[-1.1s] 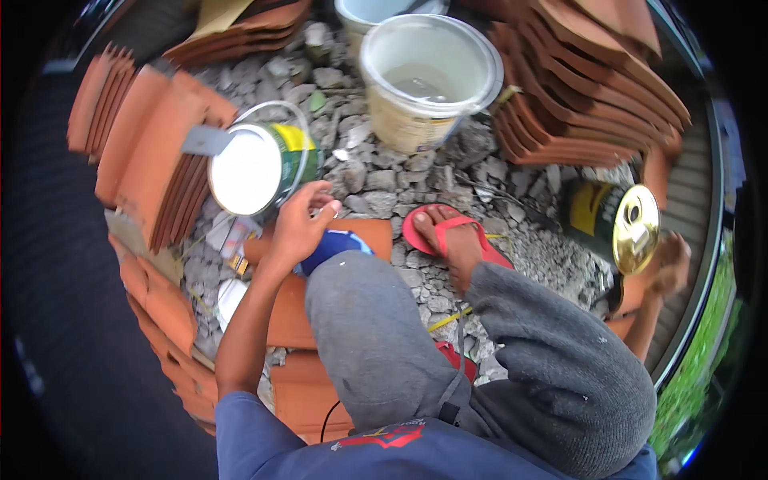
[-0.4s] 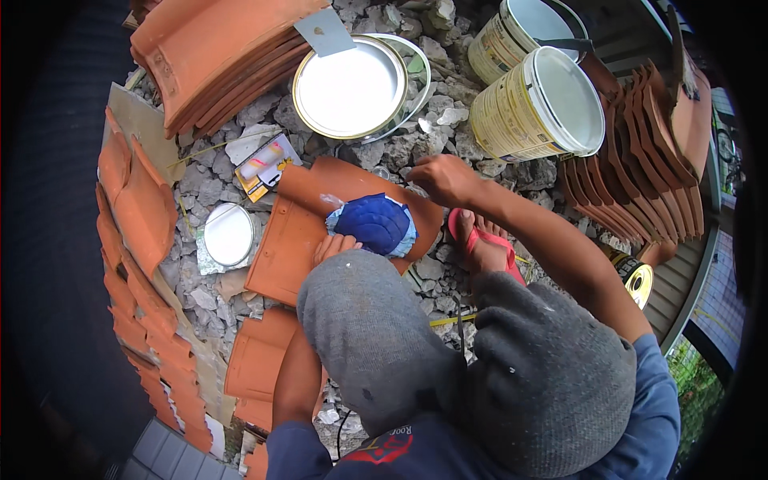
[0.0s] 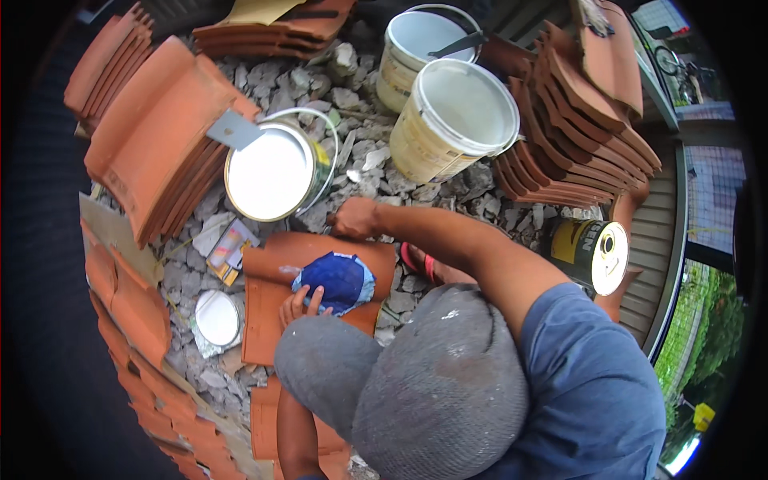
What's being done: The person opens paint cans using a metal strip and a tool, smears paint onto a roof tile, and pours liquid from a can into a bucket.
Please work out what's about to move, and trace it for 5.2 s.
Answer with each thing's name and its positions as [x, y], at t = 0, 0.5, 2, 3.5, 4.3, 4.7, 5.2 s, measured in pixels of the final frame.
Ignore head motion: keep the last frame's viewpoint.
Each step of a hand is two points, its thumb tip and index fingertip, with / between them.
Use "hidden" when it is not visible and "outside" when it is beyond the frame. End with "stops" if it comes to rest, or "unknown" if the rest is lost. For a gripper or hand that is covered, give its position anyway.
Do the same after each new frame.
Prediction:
small round can cap: hidden [378, 210] [602, 234] [603, 239] [608, 243] stops
thin metal strip: [497, 231] [497, 231] [497, 231] [497, 231] [497, 231] [486, 230] [597, 262]
left hand: [328, 308]/[320, 290] [316, 305]/[301, 287] [288, 297]/[288, 282] [298, 308]/[285, 289] [292, 312]/[276, 295] [272, 314]/[260, 298] [282, 301]/[268, 286]
right hand: [345, 234]/[344, 232] [383, 242]/[383, 235] [594, 244]/[599, 240] [599, 247]/[601, 231] [546, 249]/[542, 238] [505, 261]/[509, 249] [590, 304]/[591, 305]

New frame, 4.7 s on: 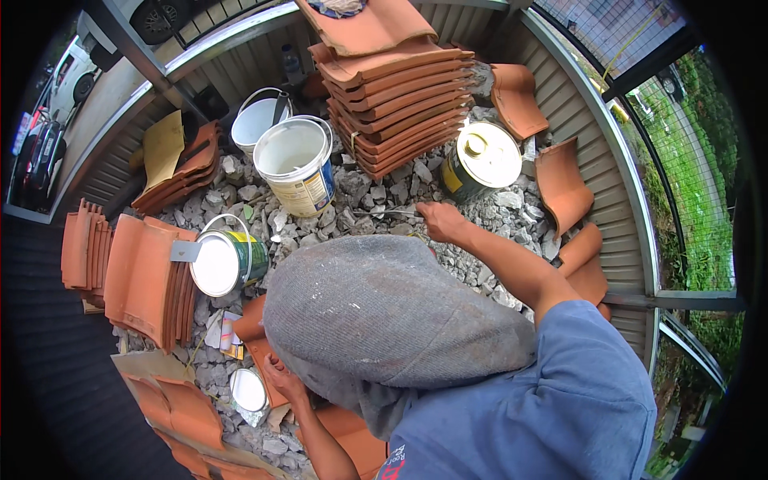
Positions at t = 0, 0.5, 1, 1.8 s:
thin metal strip: [400, 212] [496, 168] [495, 163] [490, 176]
right hand: [426, 224]/[424, 213] [509, 201]/[515, 202] [502, 195]/[502, 211] [498, 207]/[499, 222]

